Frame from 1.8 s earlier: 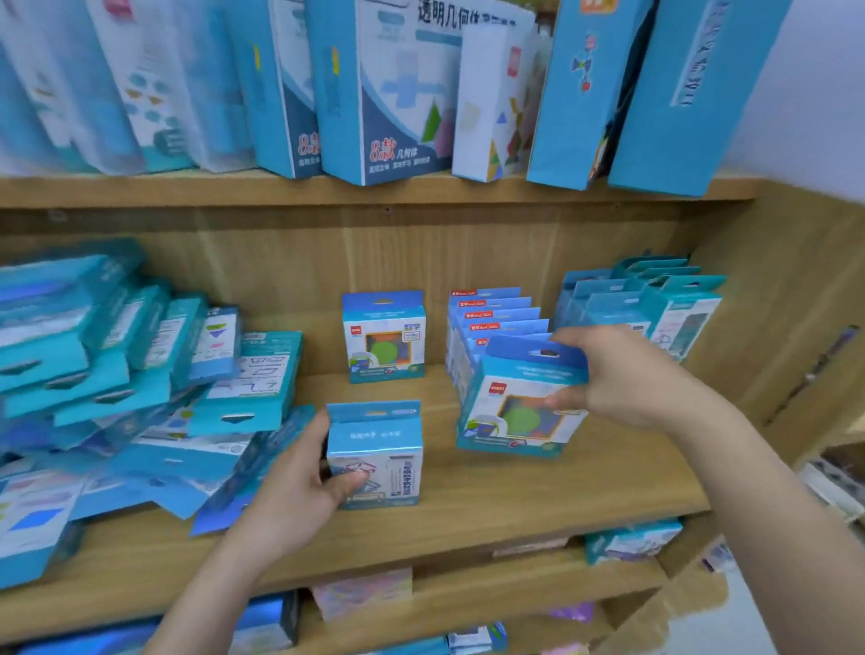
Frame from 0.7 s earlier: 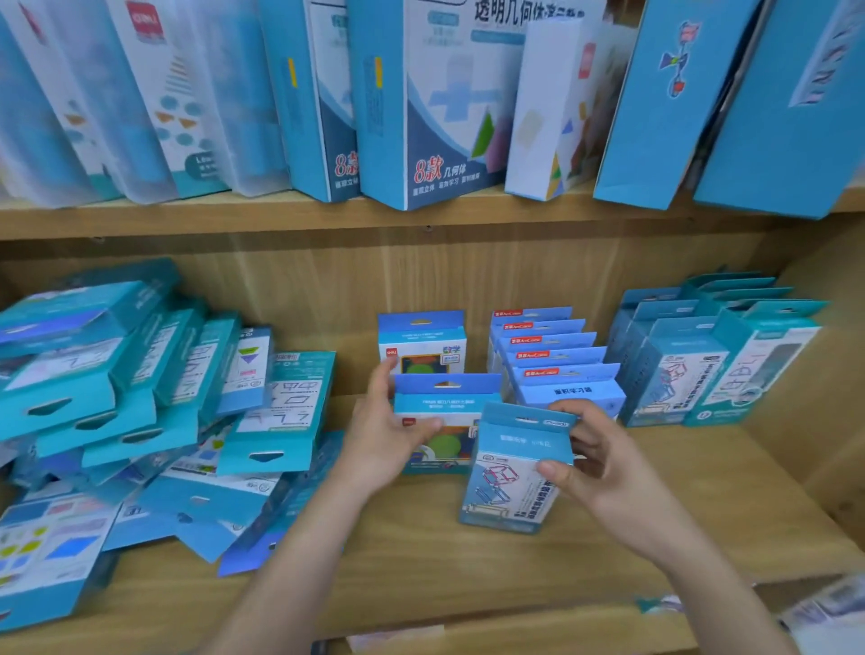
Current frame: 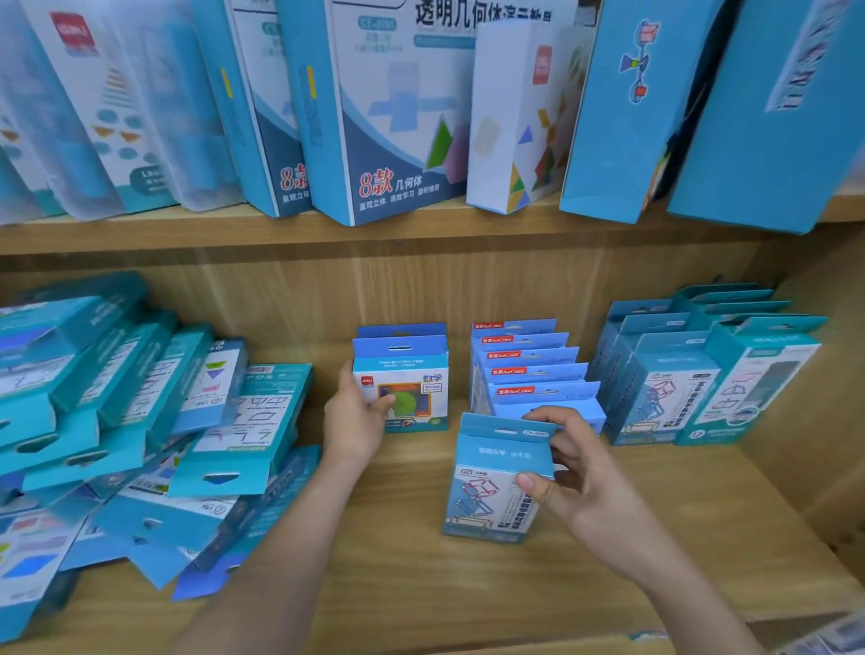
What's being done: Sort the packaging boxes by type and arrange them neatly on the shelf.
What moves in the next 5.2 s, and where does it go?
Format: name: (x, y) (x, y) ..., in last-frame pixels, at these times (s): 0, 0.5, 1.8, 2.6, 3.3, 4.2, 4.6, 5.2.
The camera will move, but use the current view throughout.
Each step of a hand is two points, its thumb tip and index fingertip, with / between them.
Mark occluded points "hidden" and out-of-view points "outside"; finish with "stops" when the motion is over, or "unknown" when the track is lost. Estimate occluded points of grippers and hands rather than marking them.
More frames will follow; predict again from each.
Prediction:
blue math box with green circle window: (403, 388) (430, 388) stops
light blue box with cube drawings: (500, 479) (514, 488) (697, 464) (666, 407) (679, 410) stops
blue math box with green circle window: (401, 334) (429, 332) stops
tall teal magnetic geometry box: (34, 392) (34, 392) (34, 392) (34, 392) (34, 392) (34, 392) (34, 392) (38, 348)
tall teal magnetic geometry box: (142, 402) (142, 402) (142, 402) (142, 402) (142, 402) (142, 402) (142, 402) (198, 313)
left hand: (390, 395)/(360, 360) (416, 392)/(398, 393) (681, 481)/(667, 440) (665, 435)/(637, 376) (616, 452)/(654, 433) (124, 557)/(141, 496) (26, 494)/(77, 393) outside
right hand: (513, 473)/(523, 429) (530, 472)/(539, 430) (711, 520)/(740, 456) (689, 467)/(706, 402) (711, 459)/(694, 414) (218, 527)/(201, 430) (95, 486)/(55, 375) (219, 313)/(208, 324)

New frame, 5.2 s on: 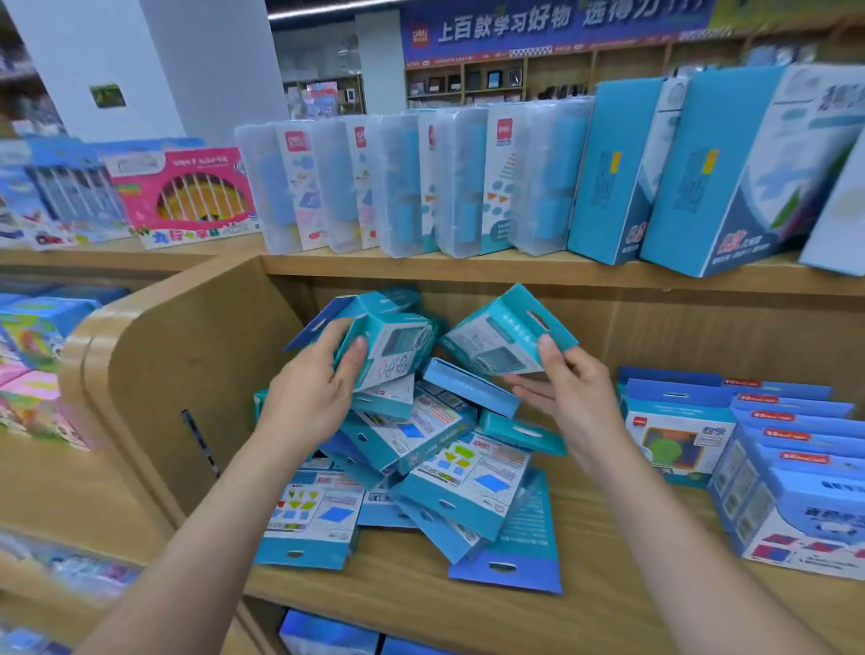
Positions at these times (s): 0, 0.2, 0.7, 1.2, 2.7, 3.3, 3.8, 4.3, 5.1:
tall teal magnetic geometry box: (388, 347) (404, 344) (434, 310) (532, 393) (620, 516) (605, 512) (678, 551) (815, 605) outside
tall teal magnetic geometry box: (510, 335) (549, 335) (671, 359) (688, 500) (700, 516) (692, 517) (693, 453) (806, 489) outside
left hand: (365, 340)/(364, 330) (378, 328)/(381, 328) (351, 266)/(382, 292) (499, 308)/(490, 342) (586, 509)/(595, 479) (574, 505)/(575, 469) (641, 533)/(638, 487) (767, 591)/(730, 507) outside
right hand: (538, 338)/(523, 345) (598, 347)/(574, 351) (763, 365)/(727, 364) (724, 452)/(705, 442) (734, 461)/(715, 449) (735, 461)/(729, 451) (744, 467)/(720, 464) (829, 537)/outside outside

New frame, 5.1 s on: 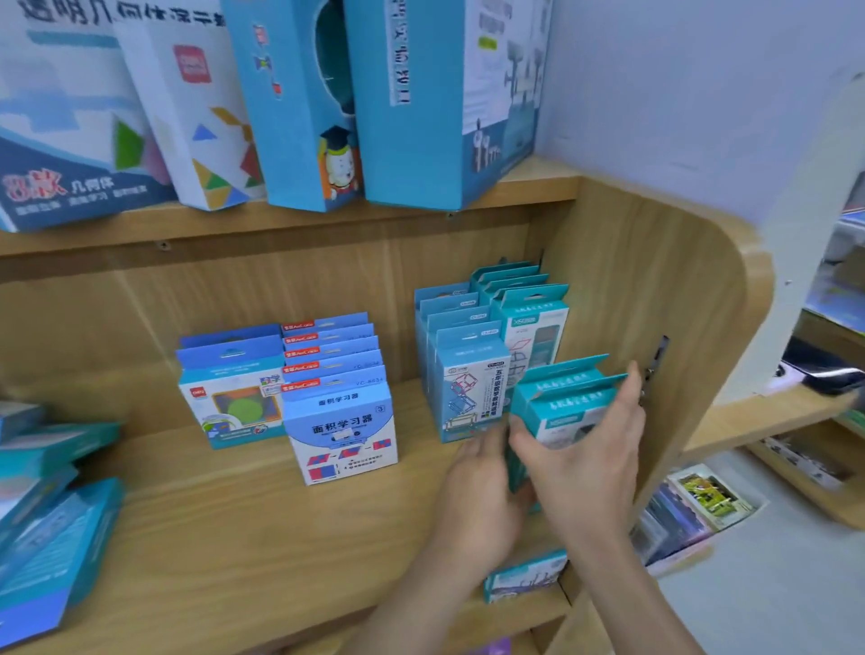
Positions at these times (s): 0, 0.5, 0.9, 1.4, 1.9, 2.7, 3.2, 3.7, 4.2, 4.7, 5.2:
tall teal magnetic geometry box: (574, 425) (566, 401) (548, 380) (545, 375) (548, 370) (559, 371) stops
tall teal magnetic geometry box: (557, 378) (565, 332) (540, 309) (542, 305) stops
left hand: (529, 481)/(517, 422) (550, 425)/(527, 395) (530, 409)/(511, 412) (519, 382)/(526, 333) (522, 373)/(537, 297) (274, 419)/(293, 400) outside outside outside outside outside
right hand: (506, 425)/(625, 355) (538, 440)/(586, 385) (526, 428)/(561, 387) (530, 409)/(559, 344) (528, 401)/(566, 335) (376, 415)/(357, 376) outside outside outside outside outside

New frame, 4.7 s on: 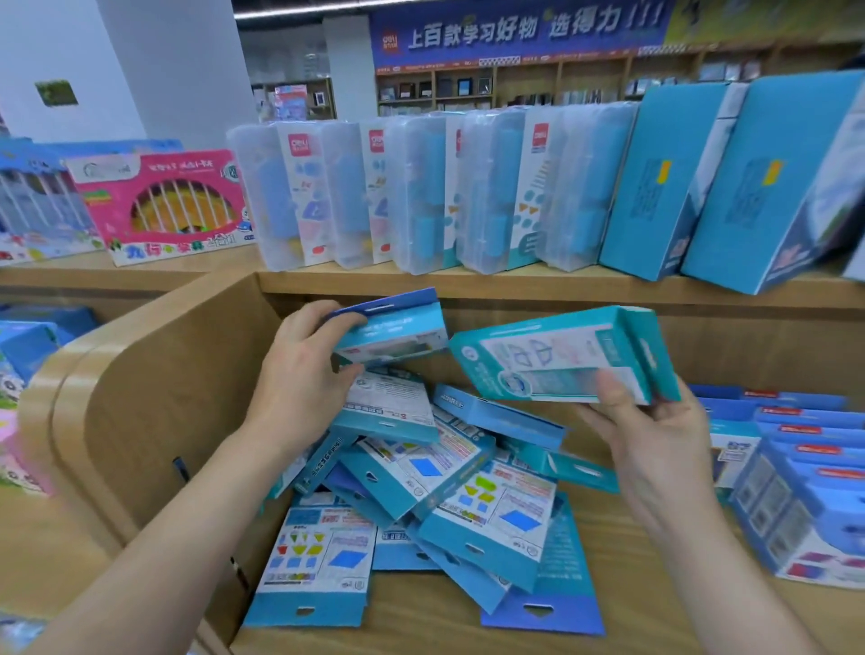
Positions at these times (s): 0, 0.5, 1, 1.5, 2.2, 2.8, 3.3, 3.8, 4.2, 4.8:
tall teal magnetic geometry box: (565, 358) (630, 367) (721, 515) (677, 542) outside outside outside outside outside outside
blue math box with green circle window: (389, 328) (410, 319) (580, 442) (649, 363) (760, 478) (724, 508) (685, 464) (691, 465) (713, 469) (713, 469)
left hand: (357, 368)/(357, 316) (353, 336)/(358, 290) (525, 448)/(574, 415) (609, 371)/(611, 312) (705, 473)/(752, 410) (691, 527)/(679, 448) (675, 489)/(651, 446) (680, 481)/(652, 470) (813, 553)/(795, 492) outside
right hand: (602, 379)/(604, 348) (673, 378)/(685, 363) (737, 490)/(759, 466) (690, 548)/(698, 498) outside outside outside outside outside outside

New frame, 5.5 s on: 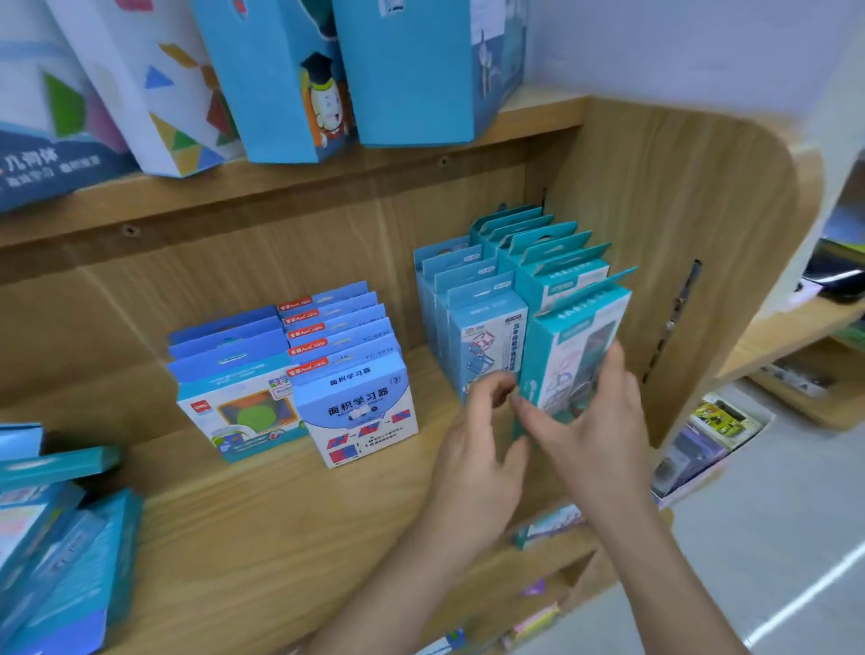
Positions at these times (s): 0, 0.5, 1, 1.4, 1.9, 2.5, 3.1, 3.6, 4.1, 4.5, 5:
tall teal magnetic geometry box: (573, 354) (578, 331) (581, 336) (576, 330) (582, 326) stops
teal box with blue and yellow quadrilaterals: outside outside outside outside outside outside outside outside outside outside (112, 519)
left hand: (523, 437)/(519, 377) (565, 368)/(568, 334) (565, 331)/(551, 299) (558, 323)/(570, 258) (461, 363)/(468, 338) (17, 490)/(62, 472) outside outside outside outside outside
right hand: (512, 402)/(590, 338) (551, 387)/(581, 369) (545, 378)/(596, 340) (540, 381)/(589, 339) (523, 380)/(560, 328) (167, 454)/(138, 421) outside outside outside/(48, 502) (74, 437)/(68, 469) (210, 449)/(197, 463)

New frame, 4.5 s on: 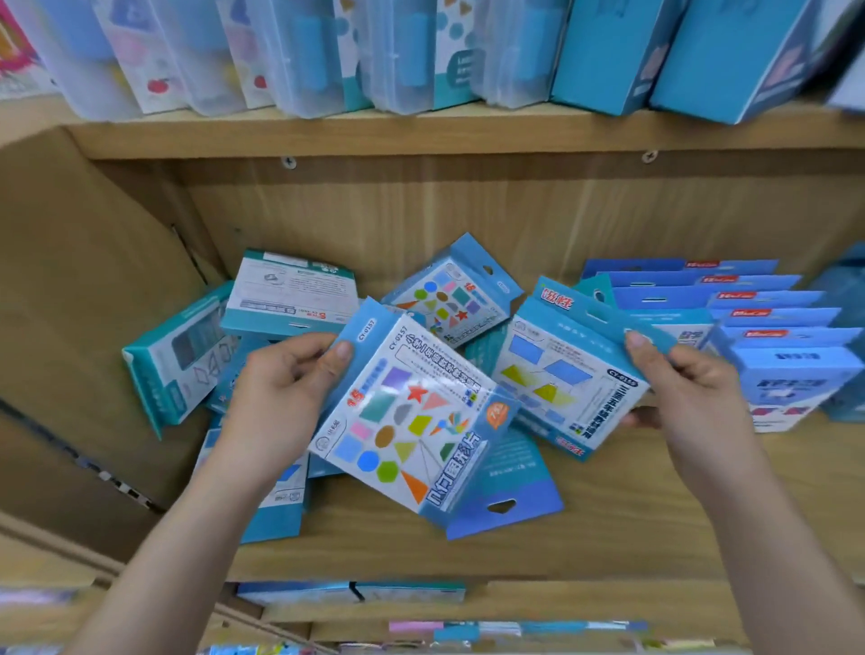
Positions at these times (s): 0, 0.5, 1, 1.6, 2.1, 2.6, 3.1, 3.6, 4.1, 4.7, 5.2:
teal box with blue and yellow quadrilaterals: (574, 371) (678, 417) (760, 417) (819, 414) stops
blue box with colorful shapes: (412, 412) (540, 415) (769, 472) (752, 449) stops
tall teal magnetic geometry box: (595, 289) (595, 289) (595, 289) (588, 314) (529, 301) (500, 305) (605, 362) outside outside outside outside
left hand: (348, 341)/(370, 349) (516, 353)/(510, 360) (732, 425)/(705, 428) (568, 342)/(565, 293) (497, 278)/(485, 258) (476, 251)/(469, 243) (575, 373)/(587, 347) outside outside outside outside
right hand: (629, 334)/(616, 359) (728, 386)/(719, 394) (792, 402)/(786, 394) (675, 449)/(664, 429) (663, 403)/(655, 365) (489, 443)/(579, 292) (524, 523)/(588, 339) outside outside outside outside

